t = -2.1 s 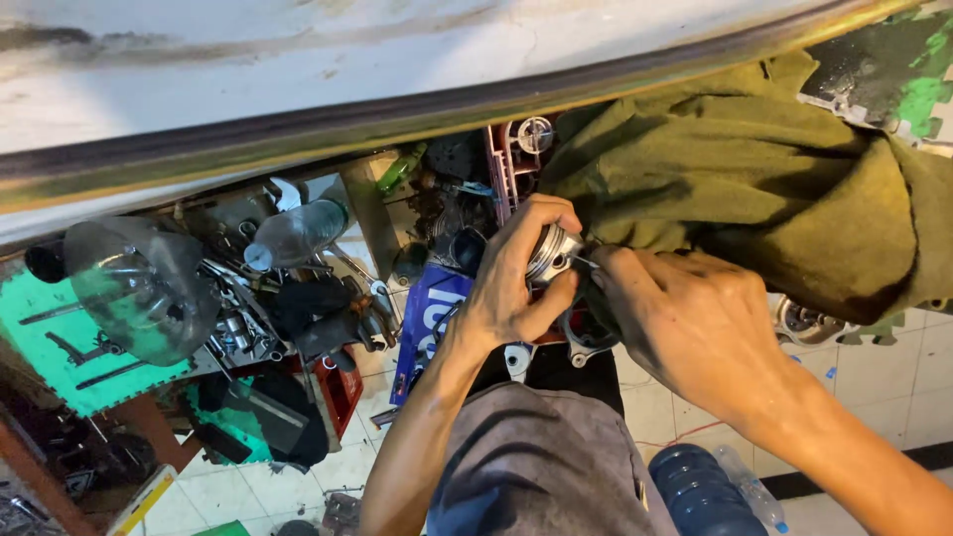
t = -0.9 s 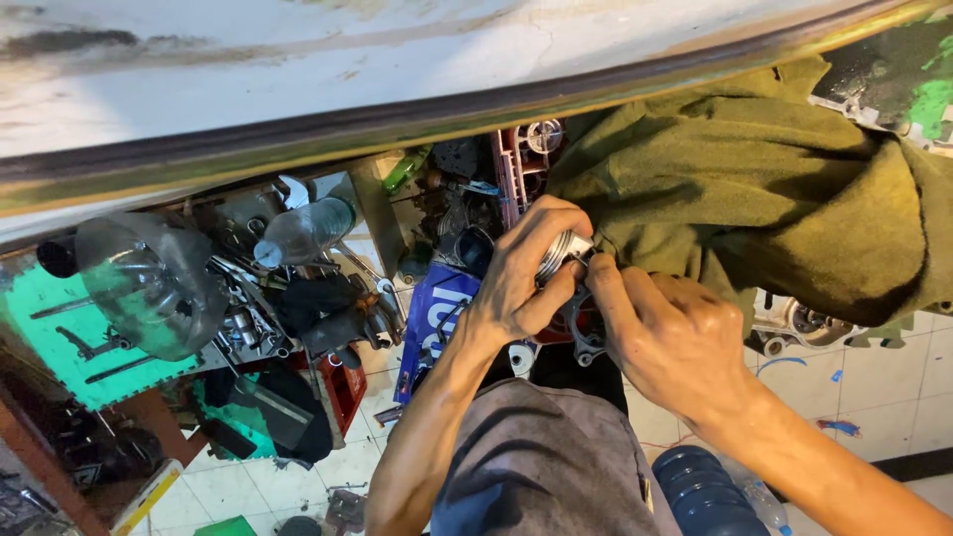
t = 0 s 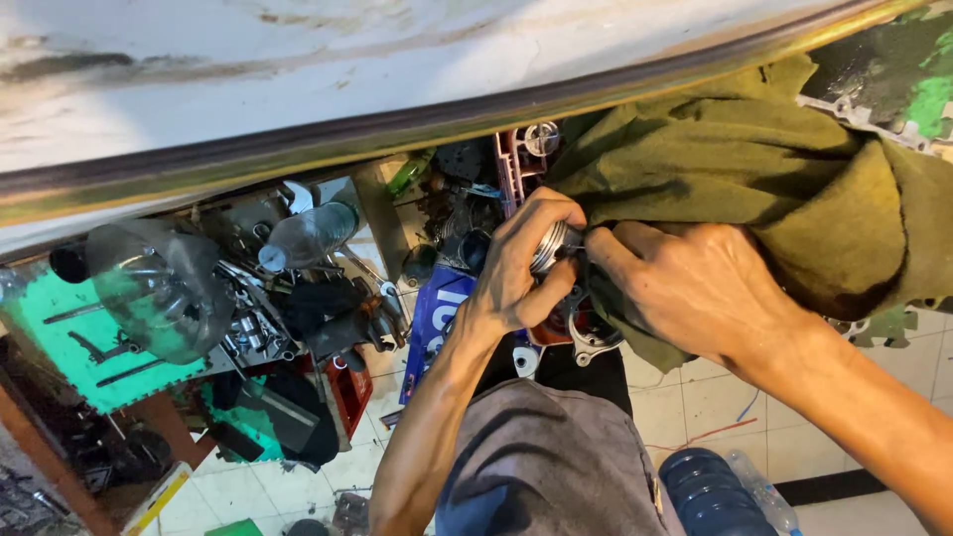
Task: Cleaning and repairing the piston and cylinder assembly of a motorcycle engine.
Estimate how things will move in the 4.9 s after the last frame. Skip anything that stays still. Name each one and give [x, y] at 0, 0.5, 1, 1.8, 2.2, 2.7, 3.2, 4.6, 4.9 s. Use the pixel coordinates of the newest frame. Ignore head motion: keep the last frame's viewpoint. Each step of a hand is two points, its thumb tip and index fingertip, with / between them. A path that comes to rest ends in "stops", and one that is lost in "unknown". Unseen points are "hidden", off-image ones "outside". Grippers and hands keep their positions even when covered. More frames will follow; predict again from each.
silver engine piston: [555, 247] [556, 245] [549, 259] [550, 251] [547, 230] [554, 221] [551, 219] [552, 221] [558, 211]
thin metal screwdriver: [579, 249] [586, 254] [580, 283] [588, 249] [578, 229] [586, 222] [583, 222] stops
left hand: [560, 270]/[574, 221] [566, 275]/[569, 216] [566, 286]/[557, 221] [568, 274]/[553, 208] [567, 259]/[565, 195] [575, 231]/[568, 186] [572, 227]/[561, 184] [570, 233]/[562, 189] [565, 226]/[564, 191]
right hand: [629, 272]/[613, 245] [625, 306]/[621, 274] [588, 308]/[596, 301] [627, 278]/[621, 248] [620, 266]/[600, 224] [648, 254]/[613, 208] [639, 248]/[603, 206] [645, 269]/[601, 213] [648, 242]/[606, 198]

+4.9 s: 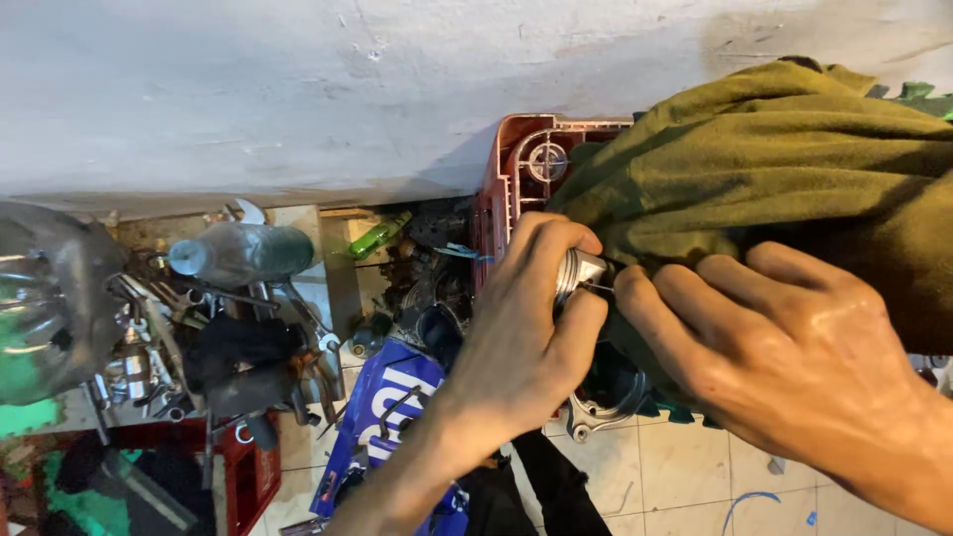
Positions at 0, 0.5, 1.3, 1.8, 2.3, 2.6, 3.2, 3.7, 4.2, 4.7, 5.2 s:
silver engine piston: [579, 278] [578, 299] [579, 306] [575, 270] [560, 261] [565, 252] [569, 313] [565, 310] [567, 314] [575, 308] [571, 307]
thin metal screwdriver: [602, 289] [604, 305] [614, 311] [620, 315] [641, 267] [641, 279] [604, 326] [591, 324] [601, 325] [605, 315] [610, 316]
left hand: [587, 298]/[588, 255] [575, 340]/[578, 244] [596, 349]/[596, 257] [577, 330]/[565, 309] [557, 288]/[537, 238] [600, 265]/[574, 198] [599, 319]/[576, 254] [596, 319]/[561, 260] [597, 326]/[561, 259] [605, 322]/[567, 260] [581, 336]/[571, 261]
right hand: [684, 337]/[641, 273] [671, 357]/[649, 296] [685, 350]/[635, 297] [706, 351]/[664, 303] [710, 316]/[675, 261] [678, 331]/[681, 297] [639, 355]/[627, 331] [641, 349]/[622, 318] [651, 387]/[624, 329] [648, 380]/[629, 323] [668, 375]/[656, 331]

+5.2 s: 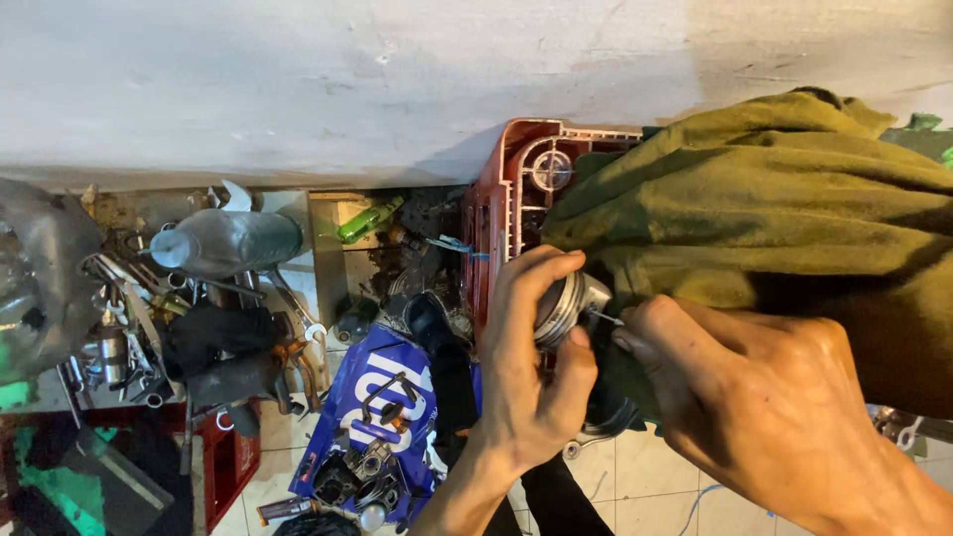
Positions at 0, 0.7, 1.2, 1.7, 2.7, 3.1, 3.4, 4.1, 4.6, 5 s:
left hand: [580, 340]/[571, 262] [577, 342]/[569, 268] [584, 348]/[557, 253] [575, 321]/[548, 259] [589, 327]/[567, 259] [585, 310]/[568, 253] [588, 333]/[573, 269] [600, 324]/[568, 258] stops
right hand: [667, 380]/[657, 335] [666, 363]/[641, 320] [645, 350]/[647, 321] [639, 357]/[621, 315] [651, 390]/[636, 332] [636, 383]/[625, 324] [664, 411]/[637, 334] [659, 397]/[637, 330] [652, 394]/[634, 330] [654, 391]/[626, 329]

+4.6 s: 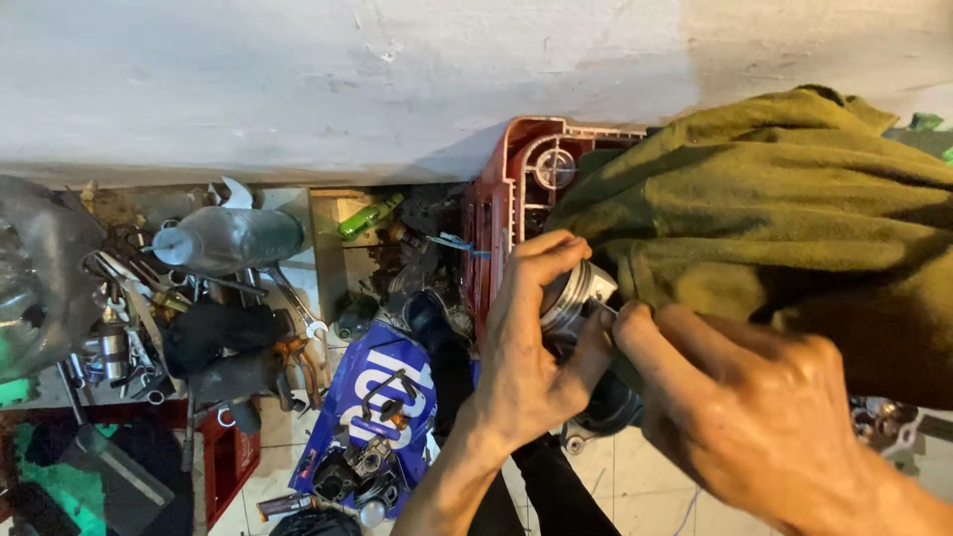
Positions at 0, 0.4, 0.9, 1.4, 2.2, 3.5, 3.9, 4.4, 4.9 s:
right hand: [657, 389]/[641, 324] [659, 386]/[633, 323] [659, 339]/[647, 298] [668, 342]/[646, 299] [675, 347]/[647, 288] [673, 380]/[643, 302] [685, 371]/[644, 287] [678, 364]/[642, 296] [696, 369]/[648, 308]

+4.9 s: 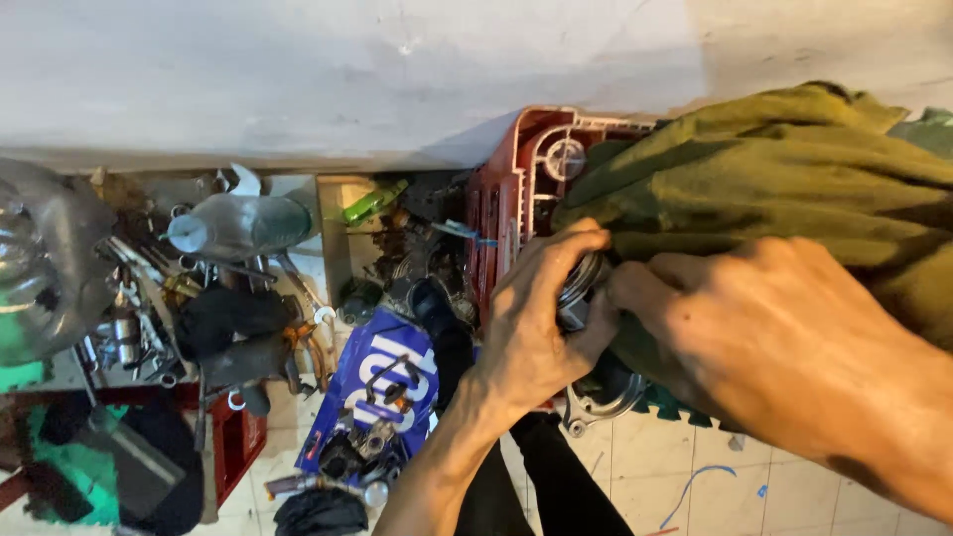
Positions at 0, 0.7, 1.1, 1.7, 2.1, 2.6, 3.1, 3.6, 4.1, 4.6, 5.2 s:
left hand: [611, 299]/[601, 239] [617, 299]/[573, 235] [620, 294]/[560, 231] [622, 294]/[563, 229] [611, 291]/[570, 229] [606, 309]/[586, 235] [605, 305]/[594, 244] [597, 308]/[596, 247] [601, 328]/[597, 243] [610, 316]/[592, 242] [620, 311]/[588, 244]
right hand: [703, 350]/[654, 290] [656, 360]/[631, 296] [646, 338]/[630, 290] [646, 337]/[629, 287] [664, 360]/[635, 273] [668, 369]/[648, 290] [667, 344]/[648, 295] [681, 381]/[656, 304] [670, 372]/[642, 288] [690, 373]/[647, 286] [677, 358]/[648, 292]

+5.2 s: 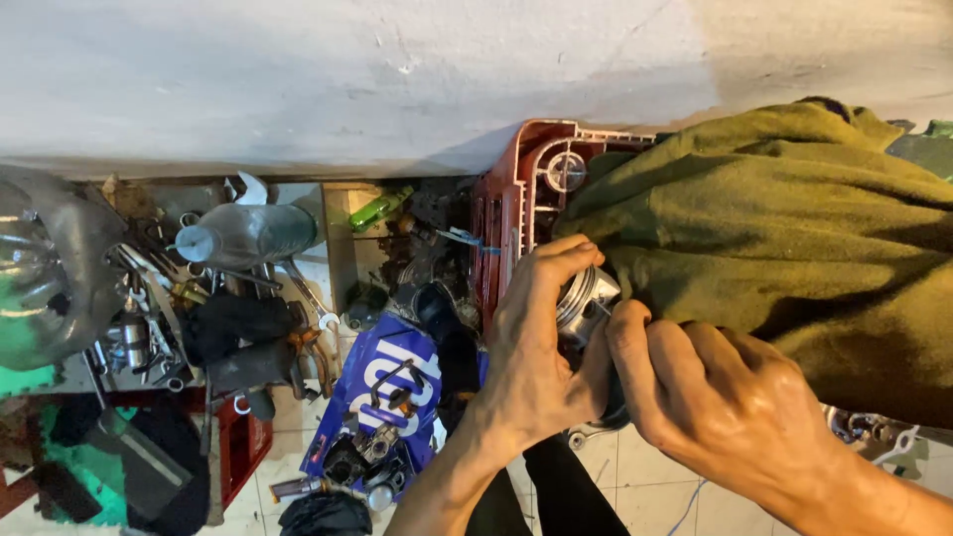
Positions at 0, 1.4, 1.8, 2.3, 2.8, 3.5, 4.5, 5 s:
silver engine piston: [588, 305] [601, 321] [608, 322] [608, 321] [598, 342] [585, 298] [562, 327] [583, 309]
thin metal screwdriver: [605, 308] [621, 331] [630, 332] hidden hidden [633, 373] [591, 361] [607, 338]
left hand: [615, 323]/[584, 255] [625, 328]/[594, 268] [633, 338]/[611, 267] [623, 325]/[612, 271] [628, 338]/[616, 278] [622, 336]/[585, 243] [575, 364]/[578, 277] [588, 350]/[605, 276]
right hand: [674, 369]/[644, 303] [659, 390]/[665, 334] [679, 393]/[673, 331] [688, 403]/[670, 322] [719, 373]/[667, 304] [681, 395]/[675, 365] [615, 400]/[618, 339] [614, 381]/[630, 340]

